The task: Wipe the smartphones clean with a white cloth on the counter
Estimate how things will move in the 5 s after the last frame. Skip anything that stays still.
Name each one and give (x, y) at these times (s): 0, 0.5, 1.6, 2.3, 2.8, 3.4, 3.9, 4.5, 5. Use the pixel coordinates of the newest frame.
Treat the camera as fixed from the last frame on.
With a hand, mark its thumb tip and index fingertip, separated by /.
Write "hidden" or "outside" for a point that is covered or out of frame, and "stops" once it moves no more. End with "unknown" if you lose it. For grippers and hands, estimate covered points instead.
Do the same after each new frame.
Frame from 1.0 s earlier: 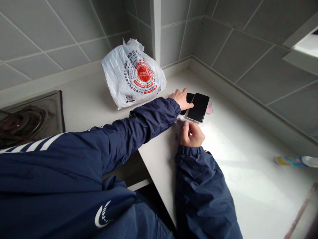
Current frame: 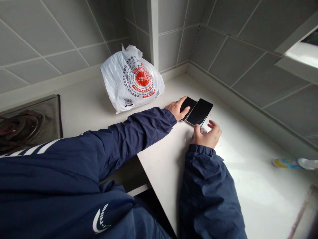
white-backed smartphone: (200, 113) (201, 113) (207, 120) (194, 128) (194, 130) (190, 131) (187, 129) (183, 126) (184, 128)
white cloth: (203, 132) (194, 134) (199, 146) (208, 139) (226, 125) (203, 123) (190, 129) (185, 128) (179, 137)
left hand: (189, 107)/(187, 96) (187, 114)/(189, 100) (197, 111)/(205, 110) (188, 111)/(204, 122) (190, 114)/(209, 125) (193, 116)/(208, 121) unknown
right hand: (198, 126)/(207, 122) (196, 118)/(208, 117) (209, 129)/(207, 129) (218, 131)/(218, 128) (210, 129)/(221, 115) (190, 135)/(195, 124) (174, 142)/(177, 130) (170, 141)/(174, 129) (170, 148)/(166, 143)

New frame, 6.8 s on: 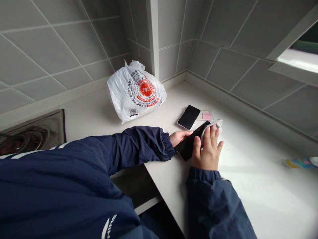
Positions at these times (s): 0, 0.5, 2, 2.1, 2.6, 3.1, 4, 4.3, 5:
white-backed smartphone: (194, 141) (193, 136) (193, 134) (193, 133) (195, 134) (193, 139) (188, 134) (188, 133) (185, 127)
white cloth: (212, 129) (195, 136) (190, 139) (196, 137) (191, 138) (198, 137) (195, 139) (186, 140) (187, 135)
left hand: (191, 134)/(203, 138) (189, 129)/(199, 132) (186, 125)/(201, 131) (187, 125)/(203, 130) (191, 128)/(206, 138) (192, 130)/(206, 135) (183, 130)/(196, 134) (181, 126)/(200, 135) (178, 124)/(199, 133)
right hand: (195, 138)/(207, 125) (182, 148)/(186, 135) (180, 152)/(179, 142) (183, 149)/(185, 138) (178, 153)/(180, 140) (184, 149)/(190, 136) (181, 152)/(185, 139) (173, 155)/(177, 141) (175, 151)/(176, 137)

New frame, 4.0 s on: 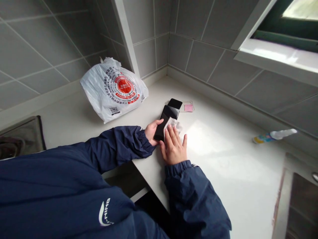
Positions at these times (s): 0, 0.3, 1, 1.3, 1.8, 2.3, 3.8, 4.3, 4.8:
white-backed smartphone: (166, 124) (166, 124) (163, 119) (160, 114) (161, 113) (163, 111) (163, 113) (164, 113) (161, 113)
white cloth: (173, 127) (164, 130) (165, 126) (164, 112) (166, 116) (161, 116) hidden (165, 119) (157, 123)
left hand: (162, 121)/(174, 124) (160, 117)/(177, 124) (157, 116)/(176, 122) (156, 113)/(173, 114) (153, 112)/(170, 113) (157, 113)/(170, 117) (156, 112)/(170, 113) (155, 113)/(168, 113) (153, 111)/(170, 113)
right hand: (161, 141)/(164, 129) (154, 146)/(156, 132) (156, 142)/(156, 129) (156, 126)/(156, 115) (158, 128)/(158, 118) (155, 131)/(157, 118) unknown

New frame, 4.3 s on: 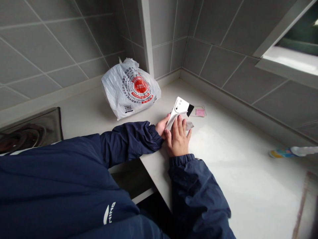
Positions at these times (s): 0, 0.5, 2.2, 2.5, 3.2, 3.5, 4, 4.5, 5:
white-backed smartphone: (177, 116) (174, 115) hidden hidden hidden (180, 130) (179, 123) (180, 128) (182, 124)
white cloth: (179, 121) (171, 125) (191, 114) (187, 113) (186, 116) (193, 115) (183, 120) (193, 117) (180, 122)
right hand: (167, 131)/(173, 118) (165, 133)/(164, 125) (179, 125)/(191, 109) (174, 127)/(180, 111) (174, 129)/(179, 115) (182, 128)/(191, 113) (182, 129)/(186, 116) (186, 128)/(201, 115) (174, 131)/(177, 119)

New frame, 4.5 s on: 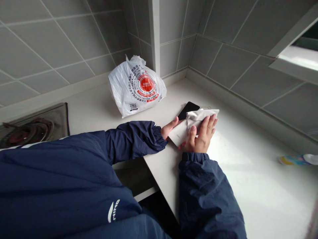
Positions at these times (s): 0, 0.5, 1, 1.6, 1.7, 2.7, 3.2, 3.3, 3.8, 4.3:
white-backed smartphone: (186, 129) (188, 125) (187, 131) (187, 121) (187, 122) (188, 124) (186, 127) (187, 123) (187, 132) hidden
white cloth: (201, 118) (187, 123) (199, 119) (183, 124) (181, 124) (185, 123) (191, 122) (185, 123) (196, 123) (196, 119)
left hand: (177, 118)/(194, 125) (177, 116)/(192, 120) (181, 123)/(192, 125) (178, 117)/(192, 118) (178, 117)/(190, 118) (179, 118)/(192, 121) (179, 118)/(193, 122) (177, 116)/(192, 119) (181, 122)/(191, 126) unknown
right hand: (192, 128)/(209, 116) (180, 132)/(183, 119) (186, 129)/(198, 116) (181, 132)/(183, 121) (176, 133)/(179, 120) (177, 133)/(179, 120) (188, 130)/(195, 118) (185, 131)/(188, 120) (182, 131)/(189, 116) (194, 127)/(207, 114)

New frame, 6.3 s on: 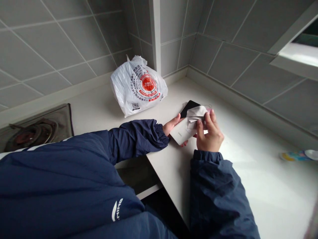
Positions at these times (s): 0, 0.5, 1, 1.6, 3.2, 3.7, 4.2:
white-backed smartphone: (188, 128) (189, 127) (191, 123) (193, 117) hidden (187, 130) (189, 127)
white cloth: (198, 114) (200, 113) (187, 120) (190, 121) (178, 128) (187, 116) (182, 125)
left hand: (179, 114)/(198, 121) (180, 117)/(197, 135) unknown
right hand: (202, 121)/(208, 111) (190, 123)/(196, 110) (184, 126)/(183, 116) (189, 122)/(194, 115) (171, 142)/(169, 133) (178, 128)/(182, 116) (171, 134)/(172, 123)

